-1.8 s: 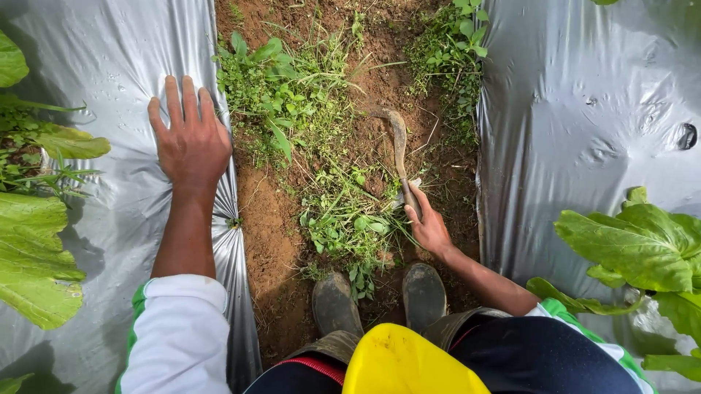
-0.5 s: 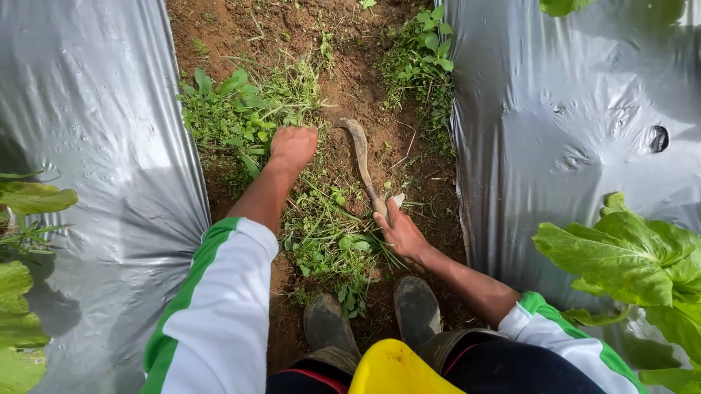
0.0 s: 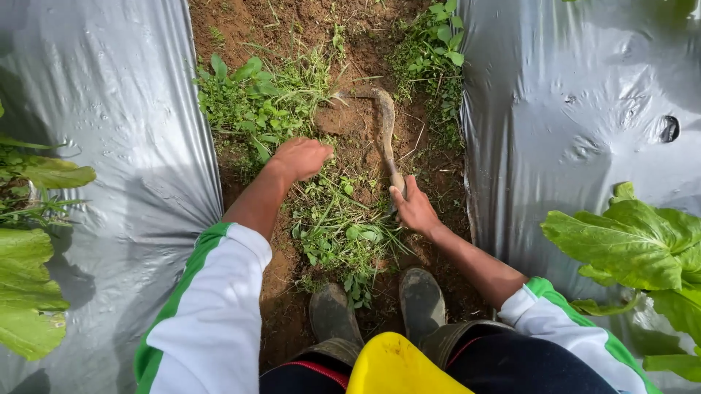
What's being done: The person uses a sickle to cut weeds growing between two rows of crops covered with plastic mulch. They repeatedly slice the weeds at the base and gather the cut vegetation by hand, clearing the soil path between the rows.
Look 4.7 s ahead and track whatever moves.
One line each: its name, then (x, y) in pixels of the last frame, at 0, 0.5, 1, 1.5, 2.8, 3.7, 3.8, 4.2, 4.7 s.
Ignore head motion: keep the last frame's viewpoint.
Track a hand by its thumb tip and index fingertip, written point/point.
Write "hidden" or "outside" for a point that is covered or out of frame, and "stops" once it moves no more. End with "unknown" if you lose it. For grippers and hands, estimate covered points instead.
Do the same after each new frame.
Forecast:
curved sickle with wooden handle: (388, 144) (380, 149) (375, 158) (374, 155) (380, 180) (374, 161) (367, 174) (398, 186) (393, 196)
left hand: (325, 150)/(316, 173) (324, 151)/(312, 139) (308, 156)/(303, 155) (316, 169)/(306, 176) (310, 178)/(302, 186) (289, 148)/(291, 142) stops
right hand: (390, 189)/(395, 188) (384, 196)/(393, 199) (378, 202)/(385, 204) (378, 202)/(388, 205) (391, 228)/(401, 230) (375, 206)/(386, 207) (381, 220)/(390, 220) (413, 234)/(420, 229) (413, 242)/(419, 237)

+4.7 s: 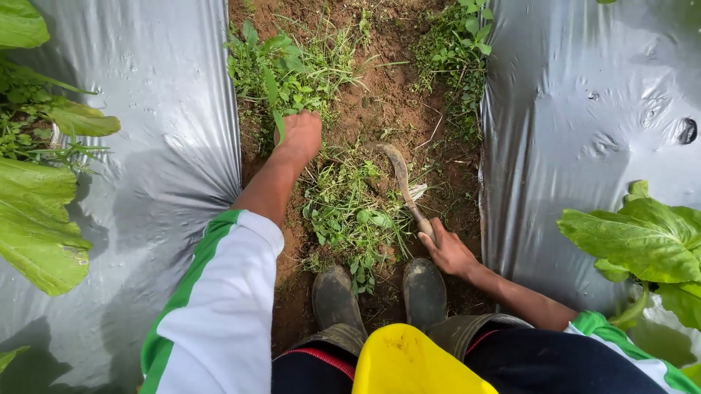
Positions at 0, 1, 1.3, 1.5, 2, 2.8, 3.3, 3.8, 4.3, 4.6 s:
curved sickle with wooden handle: (404, 188) (374, 185) (406, 159) (390, 143) (382, 148) (396, 132) (391, 134) (393, 134) (371, 159) (386, 140)
left hand: (307, 134)/(309, 129) (298, 129)/(307, 123) (301, 128)/(309, 120) (298, 128)/(304, 120) (296, 130)/(301, 123) (296, 134)/(308, 114) (314, 122)/(329, 111) (271, 114)/(286, 78) (273, 119)/(282, 84) (274, 120)/(284, 84)
right hand: (420, 235)/(426, 232) (401, 228)/(409, 223) (416, 206)/(424, 204) (393, 187)/(399, 188) (388, 193)/(396, 194) (395, 177)/(403, 182) (395, 179)/(402, 180) (394, 181)/(401, 182) (389, 203)/(394, 201) (396, 186)/(402, 185)

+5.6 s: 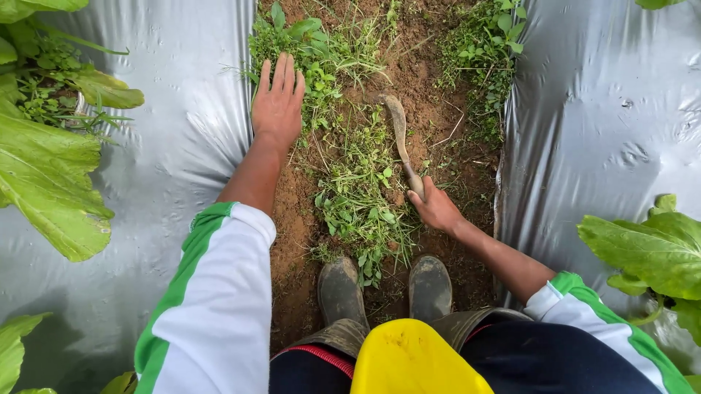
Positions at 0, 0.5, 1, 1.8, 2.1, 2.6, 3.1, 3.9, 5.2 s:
curved sickle with wooden handle: (401, 146) (450, 102) (413, 166) (417, 170) (410, 139) (427, 152) (412, 179) (417, 199) (407, 77)
left hand: (292, 107)/(303, 71) (295, 110)/(303, 73) (297, 109)/(303, 71) (296, 108)/(304, 72) (293, 108)/(303, 72) (296, 106)/(304, 71) (300, 109)/(305, 72) (301, 110)/(307, 75) (357, 100)/(367, 80)
right hand: (410, 192)/(416, 190) (423, 170)/(432, 165) (420, 218)/(426, 210) (433, 228)/(439, 220) (417, 201)/(420, 192) (438, 208)/(441, 200) (447, 227)/(448, 216) (440, 248)/(443, 235) (404, 130)/(409, 127)

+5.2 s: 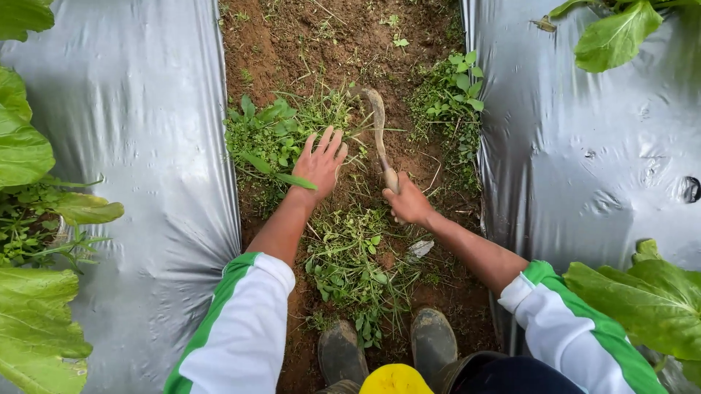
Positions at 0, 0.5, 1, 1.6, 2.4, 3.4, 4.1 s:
curved sickle with wooden handle: (380, 140) (374, 159) (381, 156) (391, 175) (390, 191) (419, 145) (451, 126)
left hand: (335, 167)/(342, 147) (339, 165)/(347, 146) (343, 157)/(344, 150) (335, 157)/(347, 128) (319, 156)/(317, 157) stops
right hand: (384, 191)/(389, 186) (377, 210)/(381, 204) (384, 206)/(388, 199) (395, 228)/(396, 218) (427, 249)/(429, 235) (410, 196)/(413, 193) (409, 169)/(412, 166)

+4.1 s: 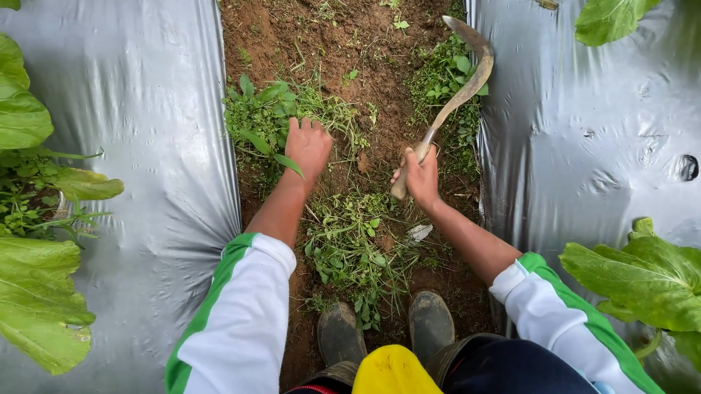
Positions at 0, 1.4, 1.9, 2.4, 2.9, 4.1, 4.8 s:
curved sickle with wooden handle: (451, 106) (384, 121) (401, 122) (387, 179) (441, 103) (414, 109) (415, 179)
left hand: (319, 142)/(317, 142) (319, 153)/(317, 153) (322, 151)/(316, 155) (322, 155)/(318, 159) (317, 163)/(316, 165) (323, 160)/(321, 162) (339, 172)/(339, 172)
right hand: (408, 150)/(412, 148) (374, 171)/(376, 168) (396, 173)/(399, 171) (395, 229)/(396, 224) (403, 151)/(408, 145) (397, 159)/(400, 157) (415, 234)/(422, 225)

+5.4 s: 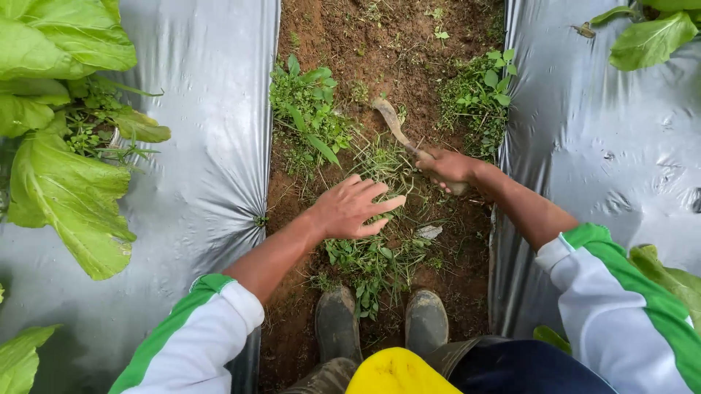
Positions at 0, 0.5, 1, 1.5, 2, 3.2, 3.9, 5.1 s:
curved sickle with wooden handle: (405, 140) (426, 89) (396, 142) (433, 117) (413, 210) (416, 145) (420, 89) (401, 114)
left hand: (384, 219)/(402, 200) (301, 140)/(287, 143) (352, 196)/(380, 185) (371, 227)/(348, 220) (327, 172)/(325, 166) (277, 153)/(273, 130) stops
right hand: (418, 163)/(423, 162) (465, 119)/(479, 111) (424, 172)/(423, 157) (459, 147)/(462, 139) (435, 228)/(438, 225) (428, 188)/(432, 189) (406, 145)/(407, 142) (408, 165)/(410, 159)

